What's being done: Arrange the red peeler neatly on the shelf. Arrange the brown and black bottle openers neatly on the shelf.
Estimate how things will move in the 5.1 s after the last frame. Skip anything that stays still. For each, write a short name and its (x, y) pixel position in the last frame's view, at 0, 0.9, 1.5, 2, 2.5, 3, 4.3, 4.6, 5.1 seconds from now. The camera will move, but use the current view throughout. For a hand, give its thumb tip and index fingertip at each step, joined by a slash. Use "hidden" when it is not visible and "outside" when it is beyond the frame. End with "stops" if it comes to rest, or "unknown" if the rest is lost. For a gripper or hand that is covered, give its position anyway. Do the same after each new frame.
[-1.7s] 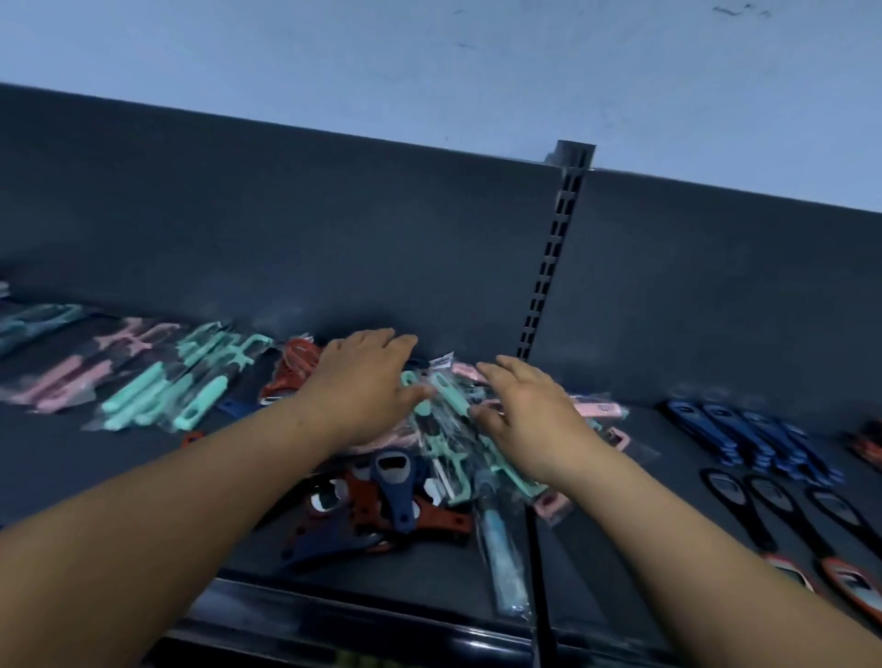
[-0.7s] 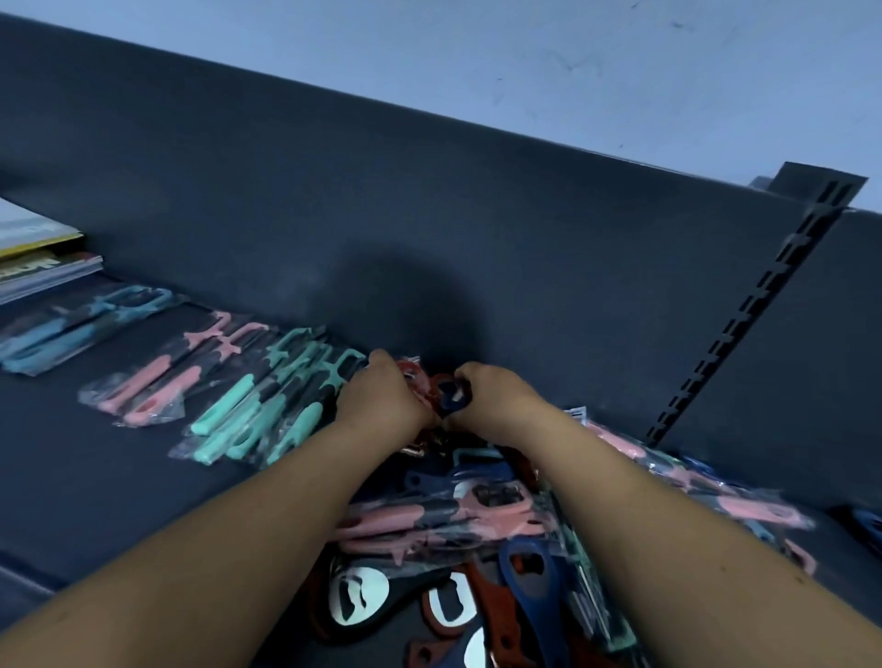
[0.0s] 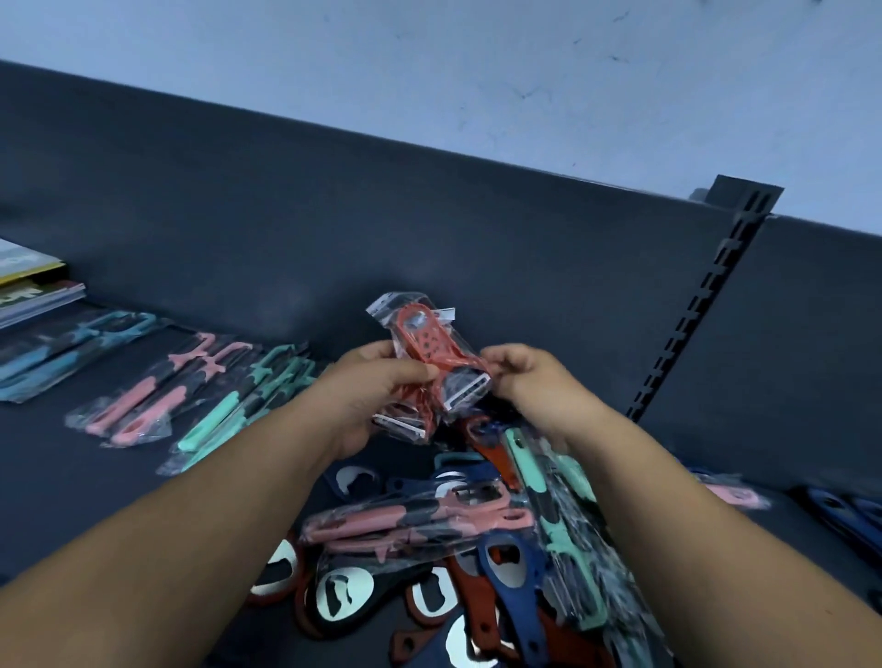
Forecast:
red peeler in plastic bag: (436, 351) (849, 489) outside outside outside outside outside hidden hidden
red peeler in plastic bag: (409, 402) (760, 480) outside outside outside outside outside hidden hidden
left hand: (436, 380)/(438, 361) (701, 464)/(702, 458) outside outside outside outside outside outside outside/(751, 589)
right hand: (484, 386)/(471, 364) (793, 514)/(794, 519) outside outside outside outside outside outside outside/(824, 589)

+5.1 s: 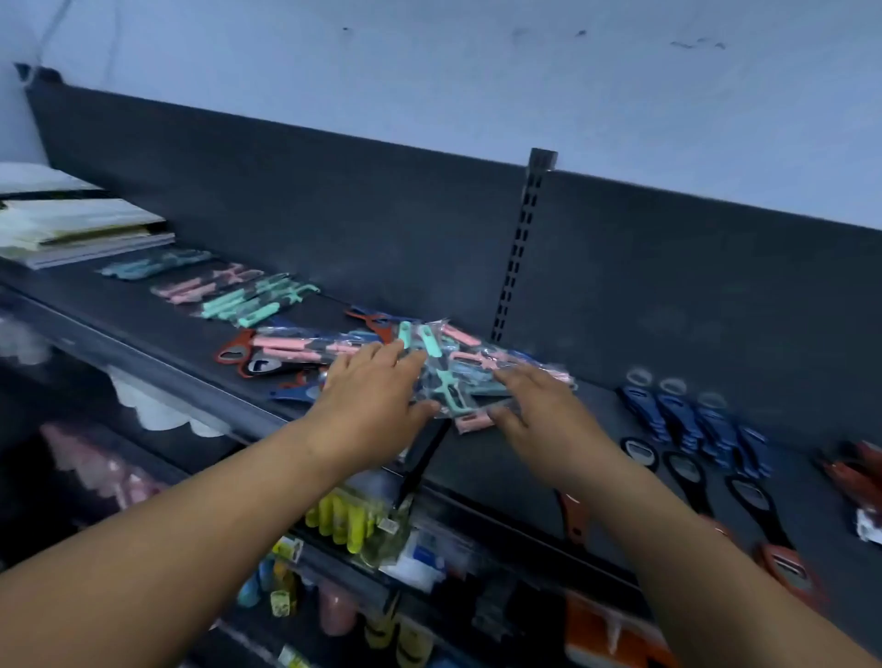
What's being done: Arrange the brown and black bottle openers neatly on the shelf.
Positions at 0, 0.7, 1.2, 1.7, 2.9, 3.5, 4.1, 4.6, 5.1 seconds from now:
red-brown bottle opener: hidden (373, 318) (383, 310) (397, 316) (409, 345) (472, 365) (504, 379) (766, 476) (669, 513)
red-brown bottle opener: (365, 317) (365, 317) (359, 318) (383, 330) (379, 340) (438, 348) (464, 369) (710, 457) (662, 520)
red-brown bottle opener: hidden (334, 382) (334, 382) (334, 382) (334, 382) (387, 354) (439, 326) (572, 396) (579, 476)
left hand: (443, 392)/(429, 337) (329, 325)/(317, 294) (332, 308)/(343, 304) (358, 317)/(369, 316) (379, 310)/(372, 302) (382, 415)/(398, 401) (409, 326)/(403, 314) (556, 392)/(570, 392) (595, 481)/(601, 444)
right hand: (488, 401)/(495, 360) (372, 329)/(384, 317) (381, 310)/(386, 312) (394, 315)/(386, 308) (377, 333)/(374, 326) (436, 360)/(436, 344) (468, 375)/(463, 363) (726, 452)/(722, 440) (681, 501)/(677, 499)

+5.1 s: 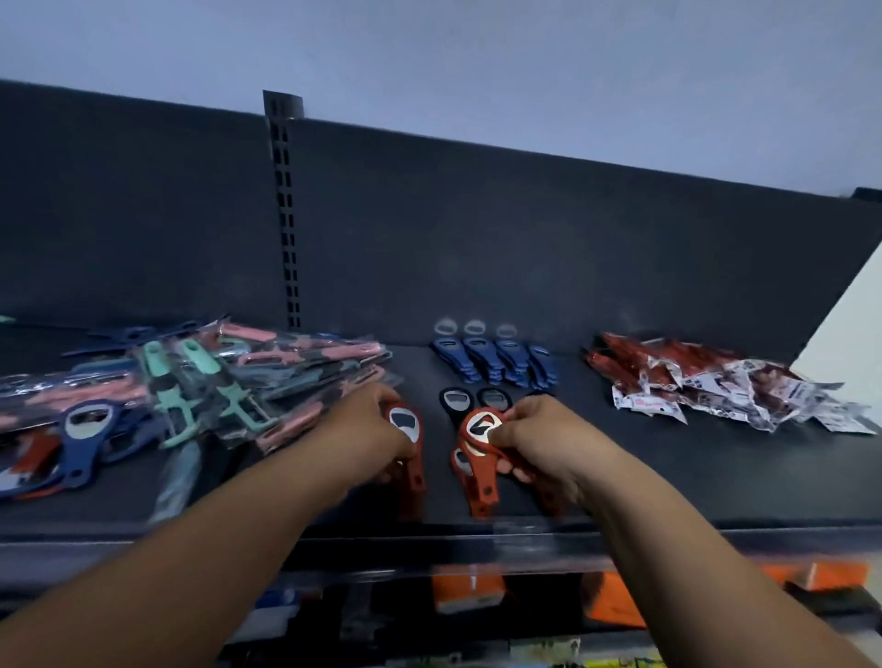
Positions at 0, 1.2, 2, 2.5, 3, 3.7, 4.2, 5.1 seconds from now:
red-brown bottle opener: (492, 443) (529, 471) (521, 473) stops
red-brown bottle opener: (478, 461) (538, 477) (487, 455) stops
red-brown bottle opener: (408, 443) (476, 477) (399, 474) stops
blue bottle opener: (85, 438) (85, 438) (85, 438) (86, 438) (113, 425) (172, 382) (183, 358) (254, 359)
blue bottle opener: outside outside outside (19, 472) (25, 464) (24, 391) (115, 366) (206, 353)
blue bottle opener: hidden hidden hidden hidden hidden (128, 437) (128, 437) (119, 416)
left hand: (413, 449)/(413, 408) (478, 480)/(472, 455) (274, 436)/(277, 375) (41, 488)/(24, 462) (34, 471)/(42, 431) (5, 396)/(6, 390) (121, 377)/(82, 372) (134, 414)/(140, 406)
right hand: (492, 436)/(489, 434) (524, 454)/(537, 444) (282, 434)/(287, 377) (66, 460)/(86, 412) (84, 458)/(97, 422) (123, 426)/(127, 413) (117, 393)/(111, 384) (201, 392)/(197, 384)

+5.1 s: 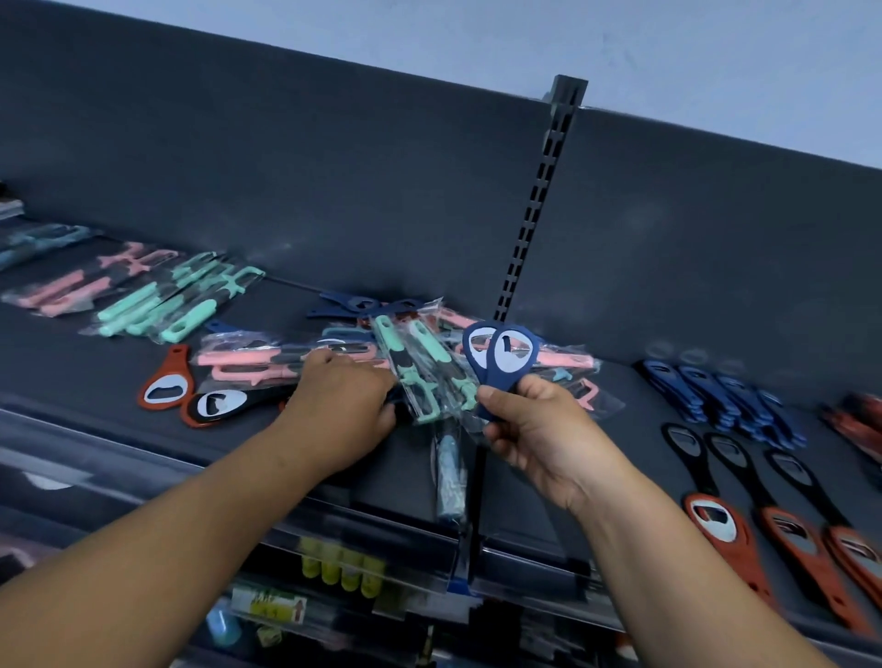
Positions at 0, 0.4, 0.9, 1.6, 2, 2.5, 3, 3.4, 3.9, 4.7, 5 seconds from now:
blue bottle opener: (507, 364) (520, 356) (599, 351) (730, 378) (807, 381) (774, 411) hidden hidden hidden hidden hidden
blue bottle opener: (482, 355) (491, 352) (593, 348) (758, 377) (739, 357) (720, 360) (753, 365) (783, 370) (795, 408) hidden hidden
blue bottle opener: hidden (387, 366) (472, 330) (705, 408) (702, 382) (685, 388) (714, 396) (723, 396) (691, 389) (739, 377) (728, 376)
blue bottle opener: (393, 398) (396, 390) (466, 381) (653, 414) (660, 383) (645, 385) (670, 393) (678, 398) (649, 394) (644, 393) (661, 372)
left hand: (396, 395)/(391, 384) (376, 336)/(378, 342) (445, 306)/(463, 317) (715, 378)/(704, 393) (693, 358)/(695, 370) (683, 365)/(684, 372) (716, 371)/(716, 376) (724, 373)/(725, 378) (684, 370)/(692, 372) (631, 364)/(644, 353) (642, 347)/(640, 332)
right hand: (474, 393)/(475, 386) (487, 385)/(486, 378) (573, 375)/(581, 379) (721, 402)/(730, 405) (829, 396)/(829, 392) (782, 406)/(798, 410) (782, 380)/(785, 387) (768, 391)/(774, 380) (773, 393)/(776, 394) (757, 385)/(765, 377) (753, 370)/(754, 371)

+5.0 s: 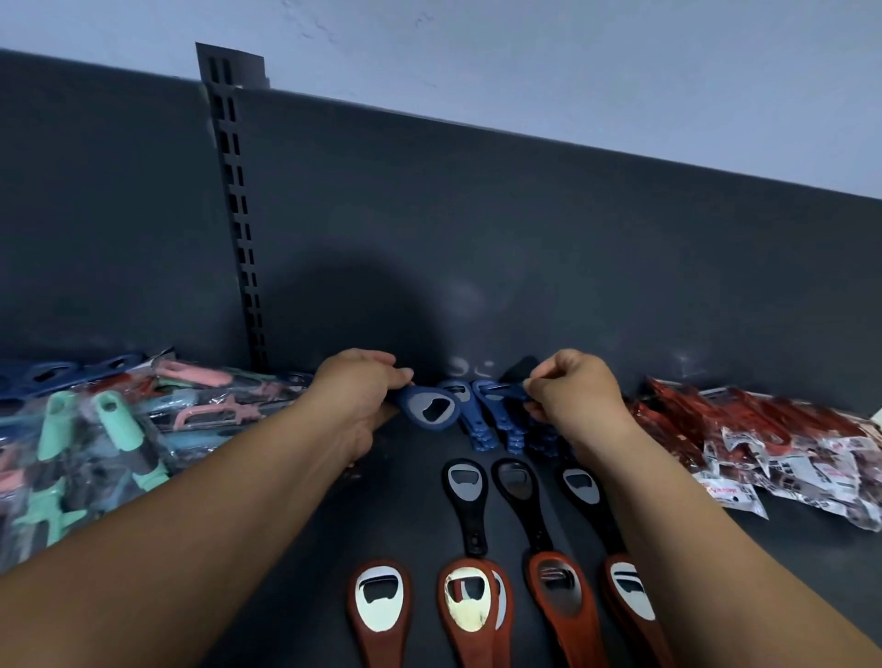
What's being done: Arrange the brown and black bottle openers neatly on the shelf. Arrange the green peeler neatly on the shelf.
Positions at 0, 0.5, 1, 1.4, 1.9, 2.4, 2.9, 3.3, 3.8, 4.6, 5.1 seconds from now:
blue bottle opener: (507, 393) (530, 402) hidden hidden hidden hidden hidden hidden hidden hidden hidden
blue bottle opener: (425, 405) (426, 391) (484, 395) (475, 395) (473, 403) (471, 401) (471, 404) hidden hidden hidden hidden
green peeler in plastic bag: (51, 468) (51, 468) (51, 468) (51, 468) (51, 468) (51, 468) (51, 468) (51, 468) (51, 468) (43, 447) outside
green peeler in plastic bag: (132, 445) (132, 445) (132, 445) (132, 445) (132, 445) (132, 445) (132, 445) (132, 445) (132, 445) (112, 420) outside
left hand: (407, 377)/(399, 360) (416, 351)/(394, 343) (517, 407)/(491, 396) (464, 390)/(467, 387) (468, 393)/(456, 396) (480, 393)/(454, 372) (461, 399)/(448, 362) (375, 424)/(362, 391) outside/(7, 433) (12, 441)/(44, 423) outside
right hand: (531, 382)/(530, 383) (546, 389)/(528, 390) (499, 381)/(499, 373) (531, 366)/(528, 360) (545, 412)/(551, 381) (531, 408)/(536, 373) (513, 411)/(505, 377) (426, 423)/(419, 372) (113, 507)/(151, 435) (120, 419)/(55, 420) outside

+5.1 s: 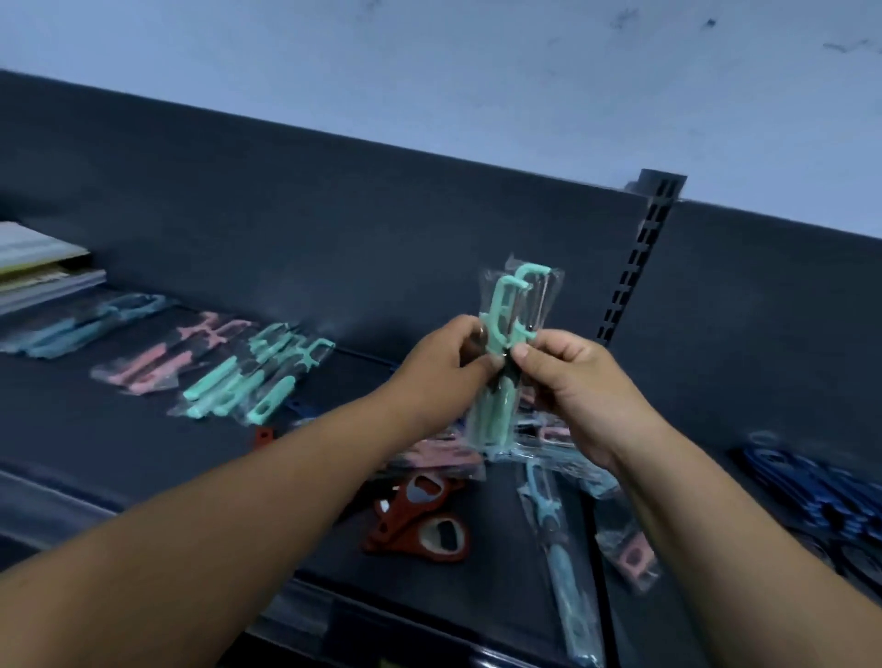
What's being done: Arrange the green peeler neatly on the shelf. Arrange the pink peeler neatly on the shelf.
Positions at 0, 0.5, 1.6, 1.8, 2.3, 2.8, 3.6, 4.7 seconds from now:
green peeler in plastic bag: (496, 355) (262, 326) (239, 358) (239, 358) (239, 358) (239, 358) (239, 358) hidden
green peeler in plastic bag: (524, 344) (311, 335) (263, 367) (263, 367) (263, 367) (263, 367) (263, 367) hidden
bunch of bagged pink peelers: (434, 453) (434, 453) (434, 453) (434, 453) (420, 480) (447, 467) (481, 415) (512, 402)
pink peeler in plastic bag: (627, 544) (627, 544) (627, 544) (627, 544) (627, 544) (627, 544) (627, 544) (663, 522)
left hand: (500, 354)/(496, 350) (295, 300)/(276, 310) (325, 359)/(331, 323) (360, 440)/(376, 415) (392, 465)/(401, 426) (397, 471)/(408, 443) (495, 434)/(490, 421) (548, 419)/(541, 405)
right hand: (510, 348)/(506, 357) (312, 304)/(318, 316) (356, 379)/(355, 364) (414, 425)/(405, 402) (449, 476)/(450, 427) (533, 439)/(529, 419) (624, 451)/(602, 440) (643, 524)/(679, 506)

